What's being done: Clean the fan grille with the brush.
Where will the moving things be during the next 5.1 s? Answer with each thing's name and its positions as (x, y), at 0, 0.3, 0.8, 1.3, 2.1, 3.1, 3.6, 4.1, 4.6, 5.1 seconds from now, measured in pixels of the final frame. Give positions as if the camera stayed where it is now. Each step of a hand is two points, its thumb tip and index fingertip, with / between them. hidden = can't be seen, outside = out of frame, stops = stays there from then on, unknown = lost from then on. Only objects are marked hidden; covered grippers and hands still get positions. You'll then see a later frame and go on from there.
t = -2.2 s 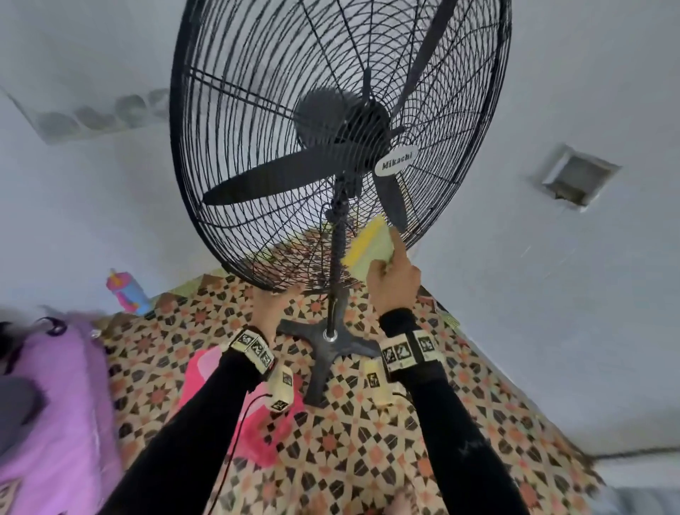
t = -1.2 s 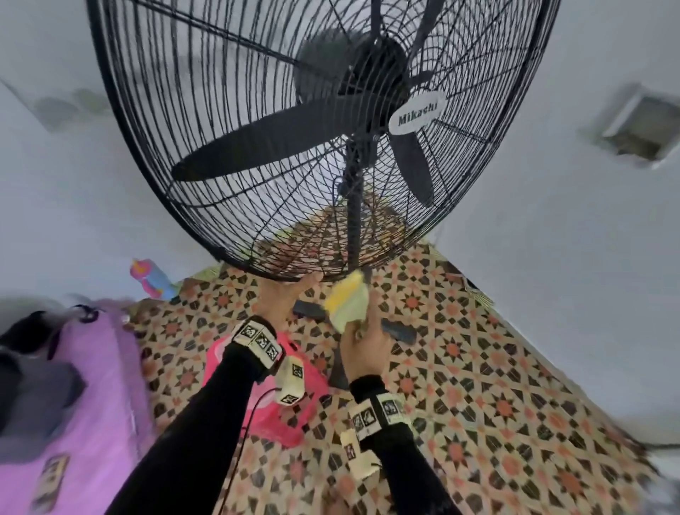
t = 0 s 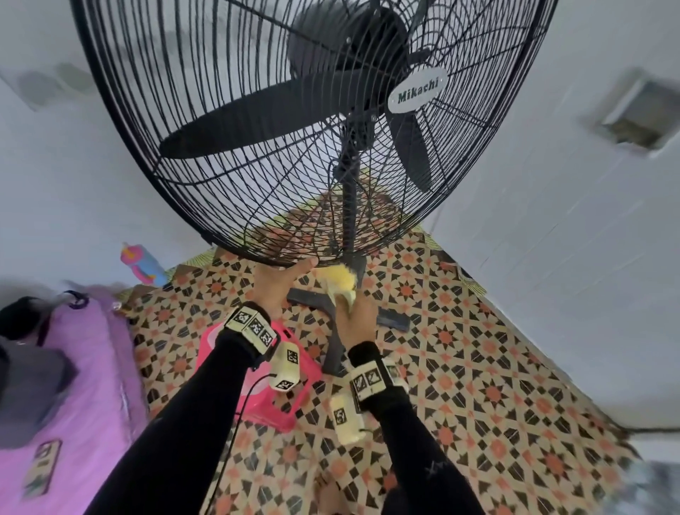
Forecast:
yellow hand brush: (339, 282) (345, 282) (386, 266) (348, 279) (345, 282) (386, 251) (352, 261) (403, 233) (386, 235) (375, 238)
left hand: (318, 256)/(291, 249) (318, 259)/(294, 249) (336, 263)/(313, 259) (330, 256)/(317, 257) (329, 257)/(315, 257) (331, 251)/(313, 257) (327, 249)/(304, 262) (330, 248)/(314, 252) (312, 245)/(311, 248) (311, 247)/(310, 251)
right hand: (343, 296)/(347, 296) (344, 291)/(346, 291) (373, 271)/(381, 274) (356, 299)/(355, 295) (354, 305)/(354, 289) (378, 272)/(380, 268) (364, 282)/(362, 278) (401, 253)/(402, 250) (379, 263)/(382, 259) (387, 254)/(386, 237)

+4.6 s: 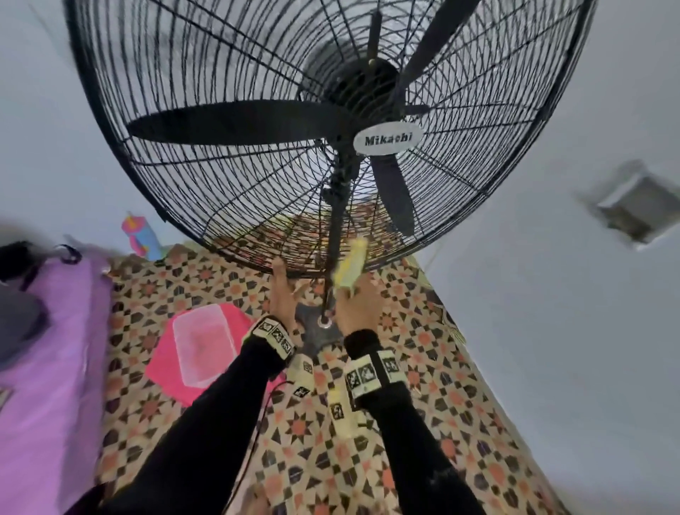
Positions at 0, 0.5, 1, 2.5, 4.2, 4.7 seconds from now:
yellow hand brush: (351, 264) (337, 265) (369, 243) (384, 211) (367, 202) (381, 203)
left hand: (278, 258)/(283, 260) (277, 260)/(282, 263) (279, 258)/(280, 263) (281, 260)/(283, 263) (260, 237)/(271, 247) (311, 258)/(315, 261)
right hand: (336, 290)/(342, 287) (343, 284)/(348, 267) (364, 266)/(368, 250) (387, 230)/(387, 234) (371, 229)/(366, 230) (382, 232)/(410, 180)

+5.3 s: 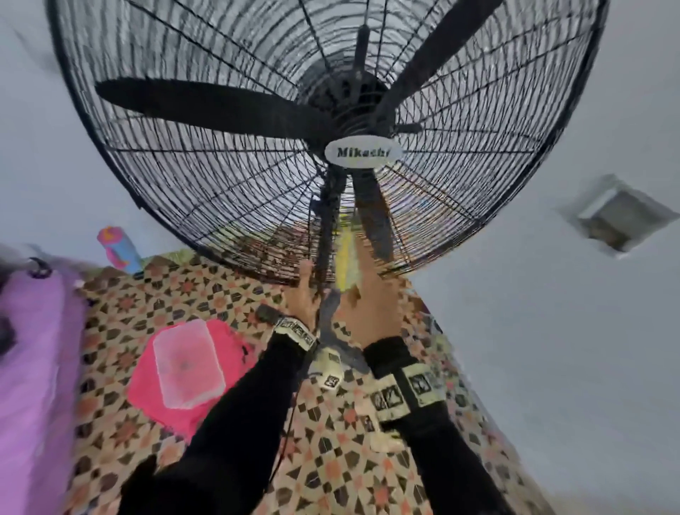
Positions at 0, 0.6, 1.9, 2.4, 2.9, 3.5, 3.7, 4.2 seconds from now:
yellow hand brush: (346, 257) (367, 197) (355, 289) (340, 300) (344, 299) (333, 301) (339, 307) (346, 316)
left hand: (315, 277)/(308, 277) (311, 261)/(318, 276) (306, 260)/(302, 270) (301, 263)/(312, 294) (307, 264)/(303, 286) (306, 263)/(303, 282) (309, 265)/(308, 278) (322, 265)/(308, 277)
right hand: (356, 282)/(363, 230) (374, 231)/(397, 185) (372, 313)/(375, 278) (335, 314)/(341, 318) (335, 309)/(348, 317) (332, 315)/(337, 317) (339, 332)/(341, 316) (340, 327)/(342, 343)

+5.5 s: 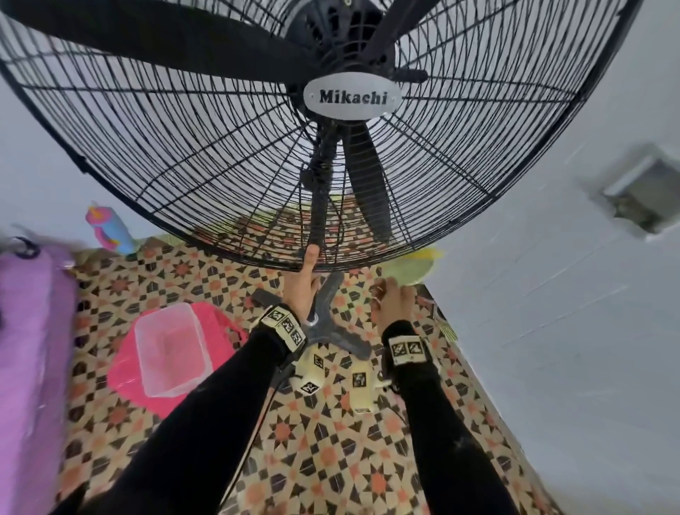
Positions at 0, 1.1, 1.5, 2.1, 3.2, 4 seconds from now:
yellow hand brush: (410, 267) (356, 272) (349, 270) (422, 251) (399, 235) (369, 213)
black pedestal fan: (344, 70) (346, 67) (346, 69) (344, 71) (346, 71) (347, 53)
left hand: (316, 245)/(319, 263) (316, 244)/(315, 257) (316, 245)/(316, 260) (315, 246)/(304, 267) (316, 245)/(317, 274) (312, 239)/(327, 269)
right hand: (387, 283)/(382, 286) (366, 310)/(370, 288) (368, 297)/(371, 286) (418, 272)/(427, 258) (395, 265)/(403, 242) (373, 241)/(376, 215)

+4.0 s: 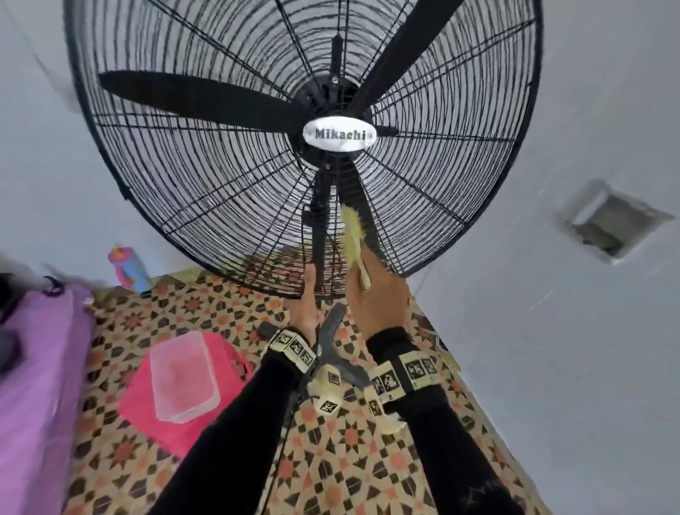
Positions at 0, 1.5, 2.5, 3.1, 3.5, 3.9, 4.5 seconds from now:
yellow hand brush: (353, 240) (357, 190) (367, 190) (348, 213) (362, 188) (355, 190) (335, 193)
black pedestal fan: (335, 121) (334, 120) (335, 122) (334, 124) (334, 130) (334, 129) (314, 122)
left hand: (309, 263)/(324, 292) (312, 267)/(305, 285) (308, 269)/(303, 286) (309, 265)/(304, 286) (323, 270)/(315, 284) (353, 276)/(343, 272) (310, 261)/(331, 280)
right hand: (356, 262)/(359, 241) (370, 206)/(371, 188) (372, 214)/(374, 191) (365, 228)/(369, 220) (375, 217)/(378, 195) (380, 225)/(375, 197) (346, 225)/(348, 204)

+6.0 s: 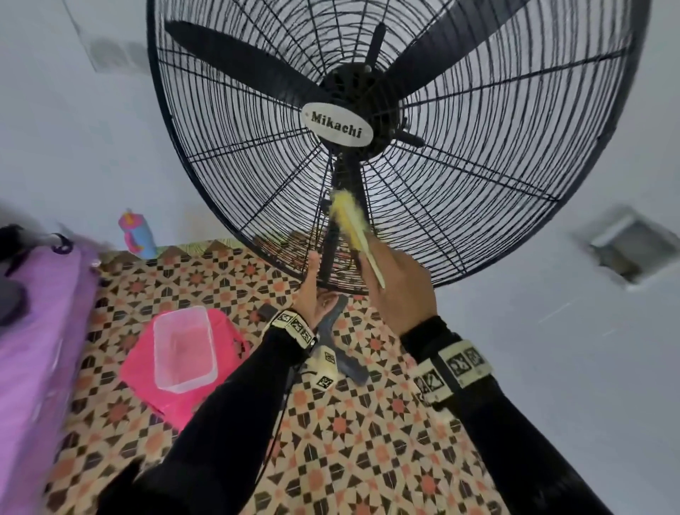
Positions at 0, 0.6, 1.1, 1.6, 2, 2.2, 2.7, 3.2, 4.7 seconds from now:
yellow hand brush: (352, 224) (372, 281) (382, 307) (371, 288) (378, 293) (371, 294) (391, 317) (383, 315) (378, 269)
left hand: (315, 257)/(338, 276) (346, 262)/(353, 275) (343, 262)/(349, 287) (346, 265)/(354, 288) (346, 264)/(355, 293) (347, 263)/(356, 293) (342, 262)/(352, 287) (339, 260)/(342, 279) (379, 292)/(373, 282)
right hand: (366, 260)/(371, 244) (381, 297)/(384, 287) (394, 331)/(393, 315) (381, 323)/(387, 312) (373, 346)/(386, 304) (364, 347)/(380, 307) (387, 347)/(402, 324) (381, 346)/(392, 319) (487, 239)/(521, 254)

